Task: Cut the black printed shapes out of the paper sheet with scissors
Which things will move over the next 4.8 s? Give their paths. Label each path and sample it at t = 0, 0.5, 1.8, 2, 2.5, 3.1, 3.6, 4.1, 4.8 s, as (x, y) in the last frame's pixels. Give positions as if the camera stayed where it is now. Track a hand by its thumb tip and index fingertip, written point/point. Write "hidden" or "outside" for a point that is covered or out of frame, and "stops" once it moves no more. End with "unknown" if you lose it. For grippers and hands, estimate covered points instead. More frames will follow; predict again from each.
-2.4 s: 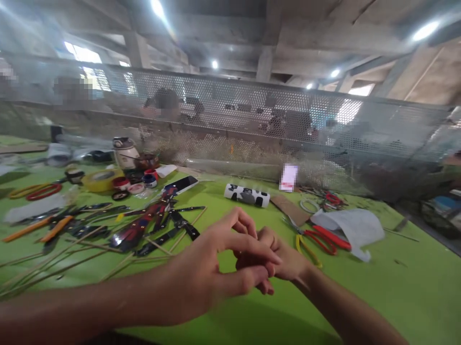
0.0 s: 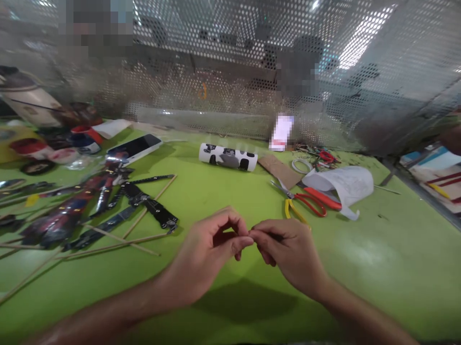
left hand: (254, 236)/(245, 241) (250, 235)/(244, 239) (248, 239)/(241, 241) (248, 238)/(240, 241) (243, 232)/(246, 235) (241, 259)/(250, 264) (237, 267)/(237, 277) (238, 266)/(244, 272) (247, 281)/(244, 290)
right hand: (247, 230)/(248, 252) (245, 229)/(245, 250) (238, 233)/(242, 252) (238, 232)/(241, 253) (241, 234)/(244, 237) (246, 266)/(244, 262) (247, 271)/(242, 273) (248, 275)/(247, 264) (252, 286)/(246, 284)

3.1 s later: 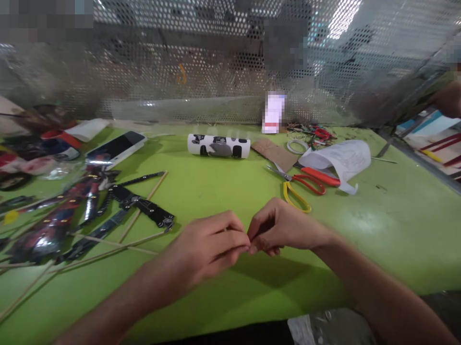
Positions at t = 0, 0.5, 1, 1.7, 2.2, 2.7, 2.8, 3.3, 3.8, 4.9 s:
left hand: (242, 247)/(252, 251) (239, 255)/(240, 265) (240, 254)/(246, 259) (251, 268)/(249, 276) (244, 255)/(248, 263) (234, 203)/(235, 212) (234, 204)/(235, 211) (240, 210)/(240, 213) (251, 219)/(240, 219) (249, 236)/(237, 237)
right hand: (248, 253)/(246, 250) (251, 258)/(245, 260) (250, 262)/(249, 251) (257, 271)/(250, 270) (253, 263)/(247, 260) (245, 216)/(257, 216) (249, 215)/(259, 215) (250, 200)/(253, 210) (243, 212)/(249, 220) (240, 235)/(245, 241)

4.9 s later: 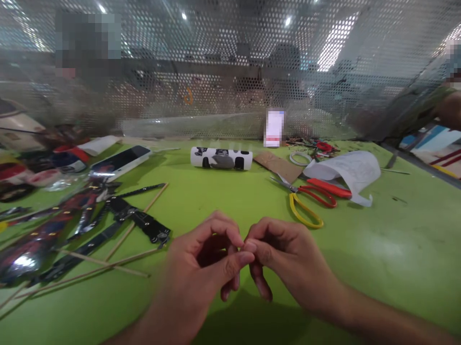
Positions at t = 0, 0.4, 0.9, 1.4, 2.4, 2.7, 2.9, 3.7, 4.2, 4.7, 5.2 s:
scissors with red and yellow handles: (295, 190) (295, 190) (295, 190) (295, 190) (295, 190) (295, 190) (295, 190) (295, 190) (295, 190) (296, 191) (301, 181)
left hand: (253, 249)/(240, 251) (253, 245)/(240, 251) (252, 244)/(240, 250) (255, 245)/(243, 253) (252, 238)/(241, 243) (253, 237)/(242, 244) (252, 238)/(242, 245) (246, 235)/(245, 238) (246, 236)/(242, 245) (250, 239)/(254, 242) (270, 224)/(272, 215)
right hand: (242, 246)/(249, 257) (244, 238)/(251, 257) (243, 234)/(253, 250) (247, 237)/(255, 251) (244, 229)/(251, 245) (246, 230)/(251, 246) (245, 232)/(252, 246) (245, 228)/(251, 244) (241, 227)/(245, 239) (305, 209)/(303, 193) (305, 200)/(290, 174)

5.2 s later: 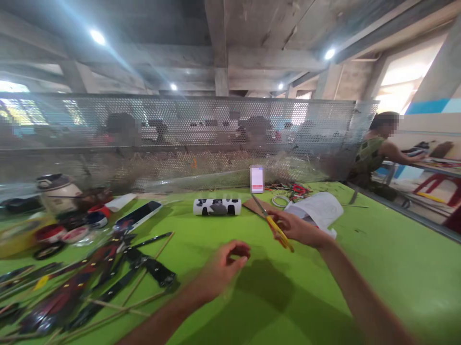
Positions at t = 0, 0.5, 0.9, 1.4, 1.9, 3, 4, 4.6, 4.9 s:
scissors with red and yellow handles: (271, 220) (237, 231) (240, 237) (245, 241) (241, 247) (242, 261) (245, 265) stops
left hand: (247, 256)/(250, 250) (250, 252)/(245, 246) (239, 239)/(240, 246) (245, 262)/(249, 246) (256, 265)/(246, 264) (256, 267)/(241, 272) (258, 270)/(249, 278) (256, 271)/(247, 280) (256, 266)/(249, 280)
right hand: (272, 235)/(262, 216) (245, 251)/(238, 242) (246, 235)/(242, 230) (242, 244)/(238, 244) (259, 228)/(252, 227) (266, 226)/(259, 224) (261, 228)/(255, 227) stops

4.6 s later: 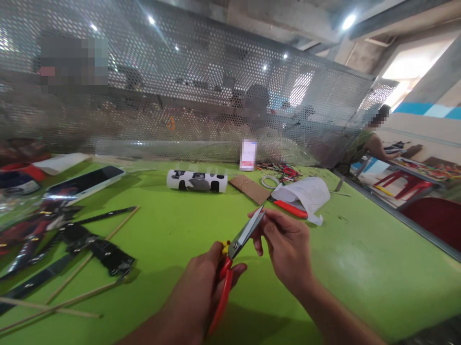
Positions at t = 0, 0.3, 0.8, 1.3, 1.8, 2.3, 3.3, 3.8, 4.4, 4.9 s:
left hand: (241, 262)/(229, 269) (242, 257)/(231, 269) (240, 259)/(229, 271) (244, 266)/(232, 273) (243, 268)/(232, 274) (243, 269)/(231, 274) (241, 271)/(231, 276) stops
right hand: (257, 217)/(250, 215) (256, 217)/(247, 217) (255, 217)/(247, 216) (255, 218)/(249, 217) (255, 218)/(247, 217) (253, 218)/(246, 217) (255, 219)/(250, 224) (259, 217)/(253, 227) stops

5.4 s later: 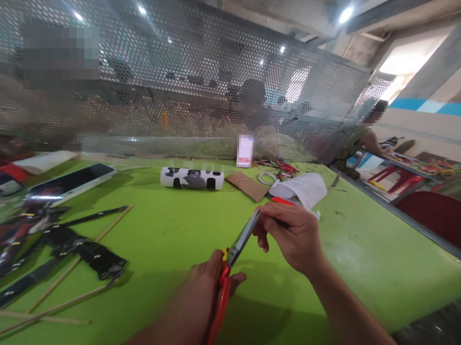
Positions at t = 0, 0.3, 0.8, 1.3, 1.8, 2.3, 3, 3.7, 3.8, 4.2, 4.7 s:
left hand: (241, 273)/(230, 278) (239, 272)/(229, 280) (236, 270)/(227, 278) (239, 269)/(224, 279) (237, 269)/(220, 281) (236, 269)/(219, 280) (239, 268)/(221, 280) (238, 272)/(220, 284) (239, 273)/(221, 284) (240, 278)/(222, 288) (240, 281)/(224, 292)
right hand: (260, 216)/(253, 222) (261, 216)/(253, 221) (264, 216)/(254, 223) (267, 218)/(258, 226) (266, 219)/(258, 224) (268, 218)/(261, 224) (266, 219)/(262, 218) (268, 219)/(266, 222) stops

